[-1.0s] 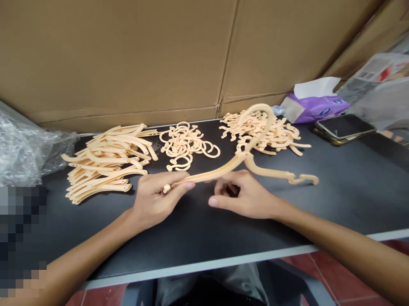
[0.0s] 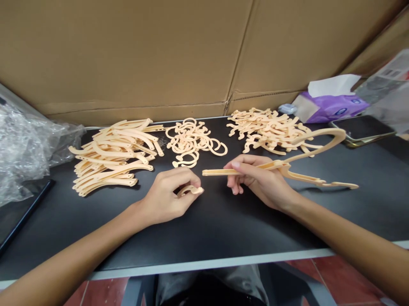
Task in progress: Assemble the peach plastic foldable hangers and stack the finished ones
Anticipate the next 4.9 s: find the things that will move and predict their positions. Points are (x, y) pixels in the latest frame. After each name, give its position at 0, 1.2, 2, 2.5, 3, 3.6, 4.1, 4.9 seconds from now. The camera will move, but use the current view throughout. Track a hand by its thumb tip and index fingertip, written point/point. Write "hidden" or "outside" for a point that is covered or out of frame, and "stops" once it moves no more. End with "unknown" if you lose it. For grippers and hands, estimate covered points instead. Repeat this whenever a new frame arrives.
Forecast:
peach foldable hanger: (281, 166) (287, 163) (285, 164) (289, 171) (287, 175) (295, 185) (292, 181) (278, 176)
small peach hanger end piece: (192, 190) (203, 177) (207, 188) (208, 193) (208, 195) (206, 198) (206, 197) (205, 190)
left hand: (199, 188)/(197, 192) (201, 182)/(203, 181) (201, 190)/(204, 189) (201, 193)/(205, 193) (200, 194)/(204, 195) (198, 196)/(202, 202) (198, 195)/(204, 198) (199, 189)/(199, 193)
right hand: (229, 164)/(227, 173) (232, 162)/(231, 169) (231, 174)/(233, 180) (229, 181)/(232, 188) (226, 184)/(229, 192) (228, 191)/(231, 198) (226, 186)/(234, 198) (224, 180)/(231, 188)

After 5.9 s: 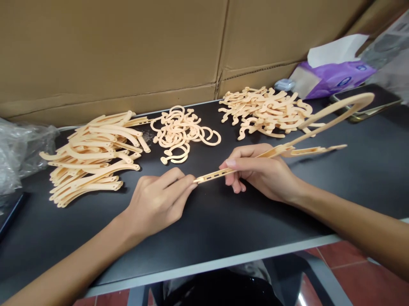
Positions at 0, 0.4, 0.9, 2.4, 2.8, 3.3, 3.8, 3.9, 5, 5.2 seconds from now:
peach foldable hanger: (281, 150) (270, 138) (197, 158) (194, 169) (194, 169) (194, 169) (192, 170) (190, 167) (202, 173) (208, 176)
small peach hanger end piece: (196, 181) (186, 172) hidden (108, 216) (108, 216) (108, 216) (103, 198) (95, 201) (99, 216) (100, 213)
left hand: (191, 185)/(193, 183) (183, 174)/(186, 174) (131, 228)/(131, 234) (171, 279)/(150, 227) (170, 280)/(151, 226) (155, 274)/(155, 236) (176, 185)/(176, 185) (174, 187)/(175, 186) (180, 197)/(181, 196) (183, 200)/(184, 199)
right hand: (222, 164)/(229, 174) (223, 171)/(213, 163) (273, 211)/(273, 208) (243, 253)/(254, 208) (244, 255)/(254, 208) (243, 254)/(256, 209) (242, 254)/(252, 208) (242, 253)/(252, 207) (313, 222)/(328, 183) (285, 214)/(291, 180)

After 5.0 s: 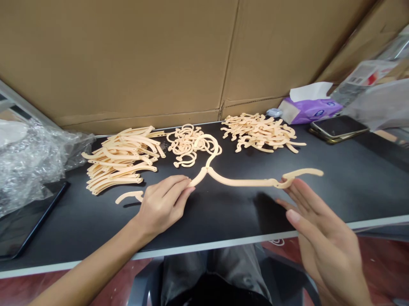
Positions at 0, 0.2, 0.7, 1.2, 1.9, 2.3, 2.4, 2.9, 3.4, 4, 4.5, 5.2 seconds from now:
peach foldable hanger: (207, 169) (211, 173) (218, 177) (260, 151) (231, 173) (231, 174) (228, 176) (215, 186) (212, 186) (215, 190) (218, 212) (221, 205)
small peach hanger end piece: (130, 196) (131, 194) (134, 190) (166, 147) hidden hidden hidden hidden hidden hidden hidden hidden
left hand: (189, 188)/(190, 186) (191, 191)/(192, 188) (195, 195)/(198, 189) (186, 183)/(184, 167) (201, 199)/(201, 183) (194, 194)/(203, 184) (195, 195)/(203, 190) (200, 208)/(197, 209) (197, 210)/(195, 205) (196, 220)/(191, 206) (199, 216)/(196, 200) (229, 240)/(213, 190)
right hand: (286, 208)/(296, 181) (267, 203)/(270, 177) (244, 206)/(238, 200) (270, 188)/(269, 183) (261, 197)/(255, 195) (259, 198)/(252, 195) (256, 199)/(250, 196) (248, 201)/(240, 198) (249, 200)/(244, 194) (243, 204)/(241, 197) (241, 204)/(238, 196) (247, 207)/(231, 198)

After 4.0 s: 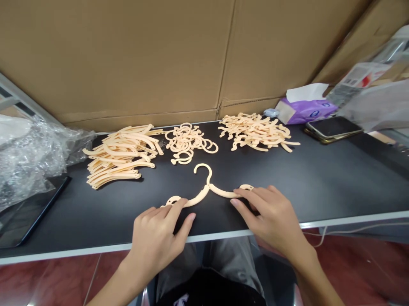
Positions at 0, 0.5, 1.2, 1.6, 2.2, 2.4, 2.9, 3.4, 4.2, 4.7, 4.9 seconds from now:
peach foldable hanger: (208, 186) (211, 206) (214, 201) (214, 187) (215, 193) (219, 188) (281, 172) (275, 172) (281, 174) stops
left hand: (190, 213)/(186, 201) (193, 210)/(191, 196) (220, 233)/(208, 186) (210, 198)/(211, 176) (196, 190)/(216, 178) (201, 190)/(213, 174) (203, 194)/(210, 180) (200, 191)/(207, 185) (173, 167)/(178, 171) (183, 163)/(185, 162) (184, 165)/(184, 167)
right hand: (236, 200)/(234, 194) (234, 200)/(231, 193) (239, 203)/(224, 194) (243, 203)/(223, 194) (228, 207)/(228, 182) (234, 200)/(236, 184) (286, 191)/(298, 185) (255, 175)/(265, 166) (192, 163)/(191, 164) (197, 156)/(191, 157) (194, 160)/(186, 162)

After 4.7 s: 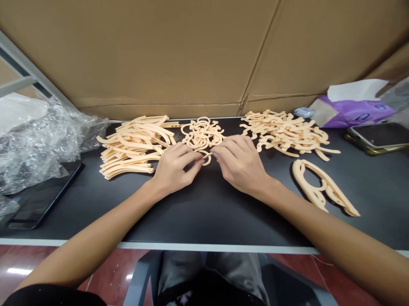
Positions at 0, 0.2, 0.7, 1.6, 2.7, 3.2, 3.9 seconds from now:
peach hanger hook: hidden hidden (182, 111) (187, 139) (180, 151) (188, 165) (196, 144)
curved peach hanger arm: hidden hidden hidden (181, 192) (214, 168) (213, 159) (218, 150)
left hand: (202, 161)/(203, 159) (203, 163)/(202, 165) (177, 134)/(177, 137) (190, 150)/(189, 153) (197, 154)/(195, 160) (202, 169)/(197, 176) (205, 158)/(203, 163)
right hand: (219, 154)/(211, 155) (215, 159)/(206, 160) (197, 181)/(191, 182) (188, 192)/(186, 188) (221, 168)/(223, 174) (209, 168)/(227, 171) (201, 160)/(206, 162)

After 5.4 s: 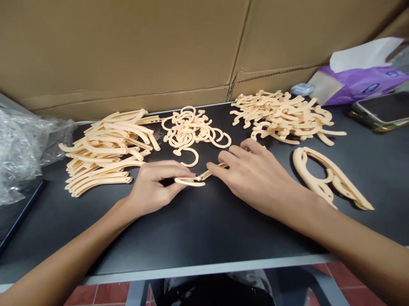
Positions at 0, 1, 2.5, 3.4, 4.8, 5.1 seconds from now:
peach hanger hook: (190, 182) (197, 183) (191, 193) (194, 188) (195, 166) (191, 158)
curved peach hanger arm: (220, 167) (229, 168) (225, 176) (227, 174) (223, 173) (210, 174)
left hand: (192, 181)/(198, 180) (197, 187)/(203, 190) (196, 203)/(204, 201) (197, 195)/(204, 195) (198, 188)/(196, 186) (193, 177)/(191, 180)
right hand: (225, 169)/(217, 171) (223, 175)/(218, 179) (217, 186)/(211, 187) (215, 182)/(211, 185) (209, 180)/(216, 187) (205, 180)/(204, 175)

